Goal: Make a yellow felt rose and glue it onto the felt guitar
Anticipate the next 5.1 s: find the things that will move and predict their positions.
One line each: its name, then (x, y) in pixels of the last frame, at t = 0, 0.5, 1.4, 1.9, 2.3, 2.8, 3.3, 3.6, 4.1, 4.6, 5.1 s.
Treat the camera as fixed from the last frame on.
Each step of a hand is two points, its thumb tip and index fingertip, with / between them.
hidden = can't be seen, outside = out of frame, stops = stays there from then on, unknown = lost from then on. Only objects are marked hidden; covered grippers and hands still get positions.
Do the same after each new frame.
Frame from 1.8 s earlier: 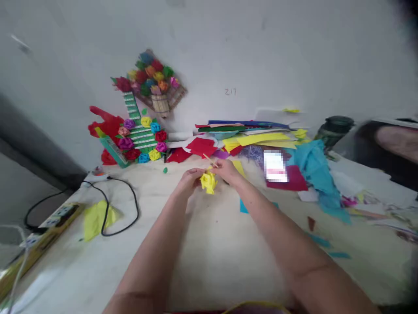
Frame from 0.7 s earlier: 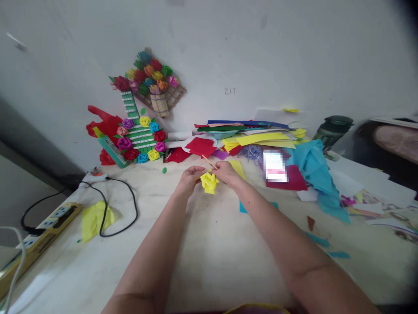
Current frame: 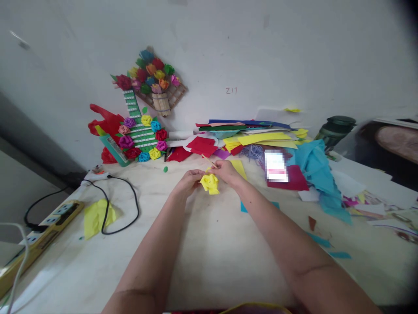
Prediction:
thin wooden stick: (211, 161) (213, 170) (209, 171) stops
right hand: (209, 171)/(213, 171) (211, 166)/(212, 173) (211, 174)/(207, 173) (211, 173)/(206, 172) stops

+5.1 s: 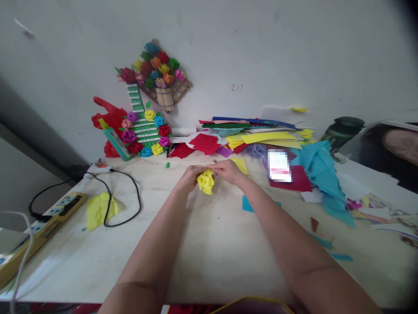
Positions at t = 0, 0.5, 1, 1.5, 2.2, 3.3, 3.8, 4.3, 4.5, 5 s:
thin wooden stick: (212, 167) (212, 167) (214, 169) (215, 169) (215, 170) (214, 170) (213, 171) (218, 176) (220, 177) (213, 169)
right hand: (213, 170)/(207, 166) (212, 168)/(208, 168) (212, 168)/(208, 168) (212, 169)/(210, 170) (213, 171)/(213, 171) (211, 172)/(210, 171) (212, 172)/(211, 172) (211, 173)/(212, 172) (212, 172)/(212, 174) (211, 171)/(208, 173)

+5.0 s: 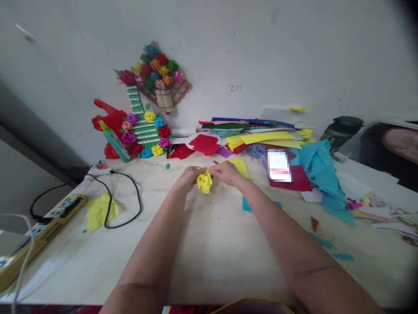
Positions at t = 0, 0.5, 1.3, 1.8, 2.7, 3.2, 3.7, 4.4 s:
left hand: (207, 169)/(208, 174) (207, 170)/(207, 174) (205, 173)/(206, 174) (204, 169)/(206, 171) (203, 171)/(204, 172) (201, 166)/(204, 167) (203, 176)/(206, 168) (204, 173)/(202, 168)

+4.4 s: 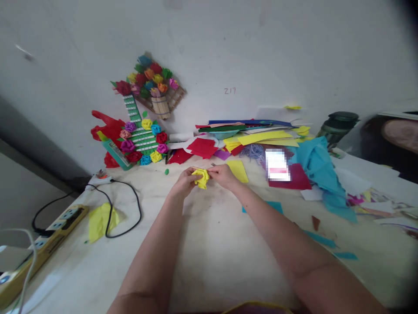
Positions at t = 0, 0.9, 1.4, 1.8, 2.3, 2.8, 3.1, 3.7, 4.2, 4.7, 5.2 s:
left hand: (202, 177)/(200, 172) (197, 169)/(202, 169) (195, 171)/(199, 172) (197, 176)/(201, 167) (200, 176)/(201, 170) (200, 176)/(200, 172) (198, 175)/(199, 171) (198, 168)/(199, 169) (198, 168)/(200, 170) (198, 176)/(202, 168) (200, 174)/(201, 168)

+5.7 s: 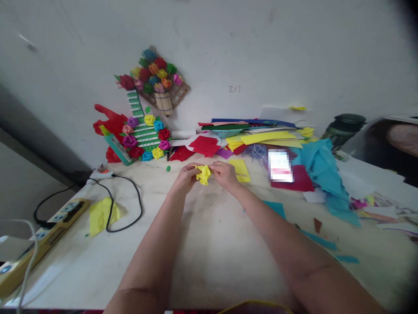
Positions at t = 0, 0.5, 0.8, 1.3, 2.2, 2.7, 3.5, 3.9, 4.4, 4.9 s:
yellow felt rose: (204, 174) (204, 174) (203, 174) (199, 170) (199, 165) (205, 164) (209, 174) (210, 180) (208, 181) (204, 180)
thin wooden stick: (206, 165) (207, 165) (207, 166) (217, 167) (211, 161) (215, 158) (217, 157) (214, 161) (211, 162) (213, 165)
left hand: (201, 172)/(202, 167) (202, 172)/(202, 166) (202, 172)/(203, 165) (197, 168)/(196, 159) (196, 163)/(192, 158) (201, 164)/(197, 160) (203, 161)/(207, 166) (209, 170)/(210, 173) (208, 171)/(207, 174) (206, 171)/(203, 174)
right hand: (214, 169)/(205, 169) (214, 169)/(205, 169) (212, 169)/(205, 166) (214, 170)/(213, 168) (209, 167)/(210, 175) (214, 168)/(212, 169) (216, 167)/(214, 164) (213, 169)/(213, 171) (211, 167)/(213, 173) (212, 165)/(212, 169)

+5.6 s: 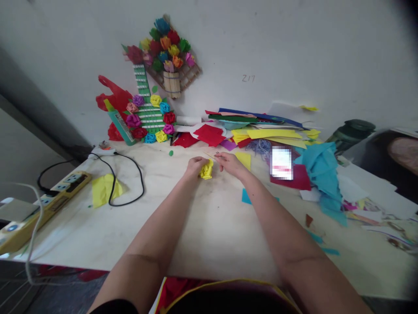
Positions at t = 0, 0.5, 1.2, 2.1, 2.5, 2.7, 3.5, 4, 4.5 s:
left hand: (209, 161)/(207, 163) (210, 162)/(208, 164) (211, 164)/(211, 164) (210, 164)/(212, 166) stops

